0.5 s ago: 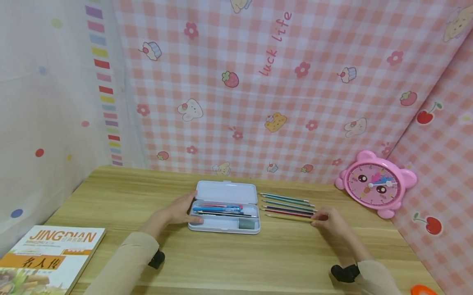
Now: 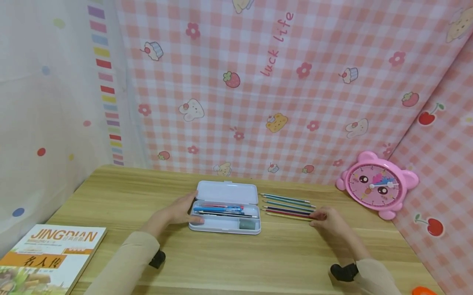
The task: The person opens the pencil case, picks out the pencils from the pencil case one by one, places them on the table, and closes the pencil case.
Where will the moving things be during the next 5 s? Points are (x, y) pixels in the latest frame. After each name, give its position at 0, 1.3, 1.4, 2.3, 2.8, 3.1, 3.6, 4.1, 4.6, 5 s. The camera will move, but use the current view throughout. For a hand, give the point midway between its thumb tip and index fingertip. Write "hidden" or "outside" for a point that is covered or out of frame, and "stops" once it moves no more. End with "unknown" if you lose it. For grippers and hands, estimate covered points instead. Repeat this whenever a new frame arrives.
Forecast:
black pencil: (226, 215) (224, 215) (225, 215) (267, 207) (296, 219) (297, 220) (297, 221) (300, 223) stops
right hand: (305, 217) (242, 215) (241, 215) (275, 207) (304, 219) (307, 221) (304, 219) (269, 195) (255, 194) (254, 193)

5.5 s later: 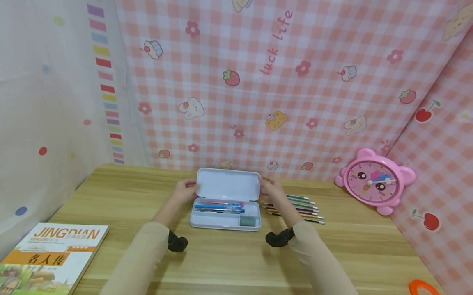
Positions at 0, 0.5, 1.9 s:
left hand: (200, 182) (200, 180) (200, 208)
right hand: (257, 176) (257, 182) (252, 208)

